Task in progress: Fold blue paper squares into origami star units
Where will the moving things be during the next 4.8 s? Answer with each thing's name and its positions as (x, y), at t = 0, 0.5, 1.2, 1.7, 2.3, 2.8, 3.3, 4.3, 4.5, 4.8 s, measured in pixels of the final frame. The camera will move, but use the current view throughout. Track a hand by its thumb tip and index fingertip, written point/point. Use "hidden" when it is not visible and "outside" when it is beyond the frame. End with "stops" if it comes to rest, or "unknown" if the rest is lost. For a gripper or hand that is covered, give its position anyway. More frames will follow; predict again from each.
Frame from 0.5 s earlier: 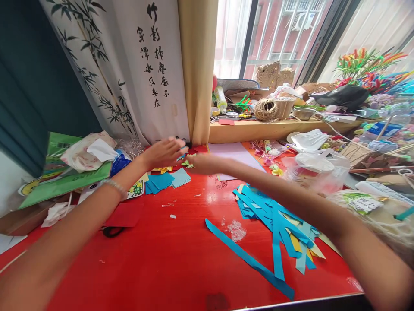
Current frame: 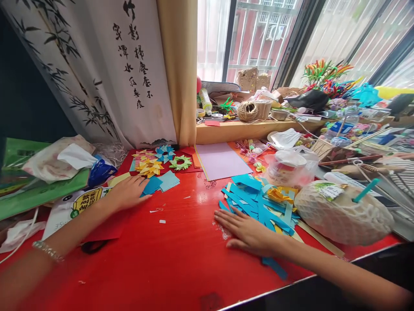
long blue paper strip: (256, 246) (258, 221) (258, 221) (258, 221) (258, 221) (258, 221) (258, 221) hidden hidden hidden
stack of light blue paper squares: (168, 181) (168, 181) (176, 182) (182, 183) (182, 185) (182, 177) (191, 165) (180, 182) (181, 187) (181, 187)
stack of bright blue paper squares: (152, 186) (152, 186) (150, 183) (147, 185) (144, 189) (144, 189) (153, 188) (158, 176) (178, 184) (189, 172)
small pile of light blue paper squares: (168, 181) (168, 181) (174, 182) (179, 183) (180, 185) (175, 185) stops
left hand: (151, 195)/(149, 181) (146, 196)/(145, 190) (144, 194)/(144, 188) unknown
right hand: (228, 245)/(214, 217) (187, 197)/(178, 181) unknown

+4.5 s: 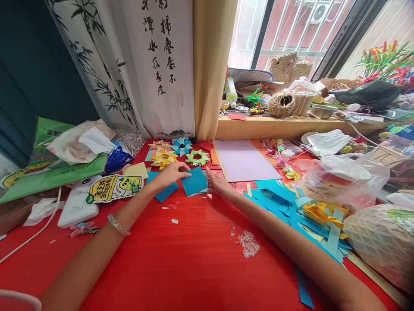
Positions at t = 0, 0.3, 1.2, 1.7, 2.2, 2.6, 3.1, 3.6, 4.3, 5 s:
stack of light blue paper squares: (202, 187) (202, 187) (192, 167) (194, 168) (205, 169) (204, 170) (201, 171) (199, 168) (214, 165) (200, 171)
stack of bright blue paper squares: (195, 181) (207, 169) (218, 166) (211, 170) (215, 169) (215, 168) (213, 168) (212, 167) (225, 162) (208, 166)
left hand: (193, 171)/(189, 171) (192, 178)/(186, 173) (185, 163)/(183, 167) (188, 163)/(179, 168) (180, 155)/(171, 161) (178, 151)/(175, 157) (193, 166)/(188, 168) (190, 163)/(184, 168) (195, 184)/(192, 174) (194, 170)/(188, 169)
right hand: (203, 172)/(199, 181) (210, 172)/(209, 173) (223, 169)/(221, 173) (212, 171)/(208, 173) (210, 172)/(209, 174) (210, 172)/(209, 175) (207, 174)/(204, 172) (207, 174)/(203, 170) (218, 170)/(218, 168) (205, 177)/(203, 173)

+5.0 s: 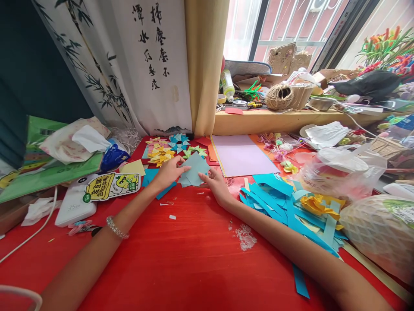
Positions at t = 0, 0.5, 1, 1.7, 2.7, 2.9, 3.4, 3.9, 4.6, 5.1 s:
stack of light blue paper squares: (196, 168) (202, 167) (202, 167) (198, 169) (194, 171) (196, 167) (197, 190) (202, 199) (203, 204) (205, 207)
stack of bright blue paper squares: (204, 162) (210, 158) (163, 182) (167, 149) (194, 169) (197, 164) (197, 189) (202, 199) (203, 204) (205, 206)
left hand: (190, 167)/(185, 166) (162, 181)/(158, 176) (161, 173)/(161, 169) (164, 148)/(161, 151) (188, 164)/(184, 160) (188, 165)/(182, 153) (196, 198)/(189, 177) (197, 201)/(193, 179) (198, 209)/(196, 185) (198, 200)/(192, 203)
right hand: (202, 173)/(200, 170) (206, 170)/(205, 166) (206, 171)/(204, 168) (203, 174)/(200, 170) (202, 171)/(197, 167) (203, 169)/(199, 161) (202, 202)/(204, 176) (209, 201)/(207, 189) (208, 213)/(205, 198) (210, 206)/(205, 196)

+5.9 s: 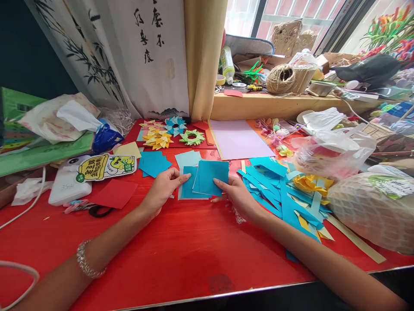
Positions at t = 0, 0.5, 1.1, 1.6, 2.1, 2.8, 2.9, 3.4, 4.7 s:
stack of light blue paper squares: (208, 181) (182, 195) (182, 195) (182, 195) (182, 195) (182, 195) (182, 195) (182, 195) (244, 153)
stack of bright blue paper squares: (210, 178) (216, 171) (230, 168) (214, 183) (226, 167) (246, 150) (241, 154) (248, 151) (222, 180)
left hand: (192, 173)/(181, 181) (183, 172)/(182, 171) (190, 194)/(186, 180) (197, 182)/(192, 174) (182, 165)/(178, 163) (214, 164)/(210, 163) (220, 149)/(215, 150) (209, 150)/(204, 156) (217, 167)/(208, 168)
right hand: (213, 179)/(207, 178) (221, 171)/(214, 171) (236, 169)/(231, 167) (217, 180)/(213, 183) (231, 168)/(227, 165) (251, 152)/(247, 149) (246, 155)/(241, 155) (253, 152)/(248, 149) (252, 154)/(243, 151)

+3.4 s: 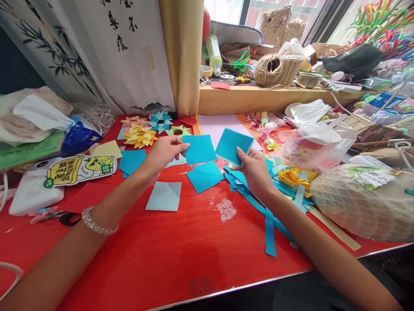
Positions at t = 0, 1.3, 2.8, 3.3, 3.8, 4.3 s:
stack of light blue paper squares: (164, 196) (227, 149) (162, 197) (162, 203) stops
stack of bright blue paper squares: (234, 147) (207, 178) (205, 178) (203, 179) (207, 169) (211, 178)
left hand: (191, 147)/(186, 154) (201, 165)/(193, 166) (161, 186)/(159, 185) (204, 184)/(198, 175) (206, 171)/(205, 165) (212, 180)/(208, 176)
right hand: (236, 148)/(232, 145) (234, 150)/(227, 147) (208, 184)/(211, 162) (206, 187)/(208, 165) (211, 171)/(213, 158) (214, 177)/(212, 171)

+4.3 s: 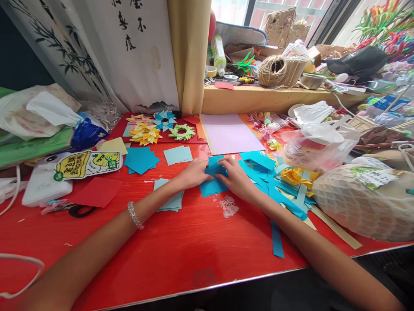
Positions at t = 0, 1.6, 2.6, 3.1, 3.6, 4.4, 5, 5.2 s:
stack of light blue paper squares: (169, 197) (169, 197) (168, 195) (184, 190) (200, 182) (193, 196) (190, 192) (189, 192)
stack of bright blue paper squares: (214, 175) (218, 162) (211, 174) stops
left hand: (215, 177)/(211, 173) (213, 174)/(216, 156) (168, 192)/(168, 182) (182, 190)/(175, 192) (192, 184)/(187, 175) (188, 189)/(193, 174) (184, 187)/(192, 176) (184, 186)/(191, 174)
right hand: (218, 174)/(216, 168) (222, 165)/(220, 159) (220, 175)/(216, 160) (197, 197)/(194, 177) (202, 185)/(198, 182) (202, 189)/(202, 185) (203, 186)/(198, 182) (204, 187)/(197, 176)

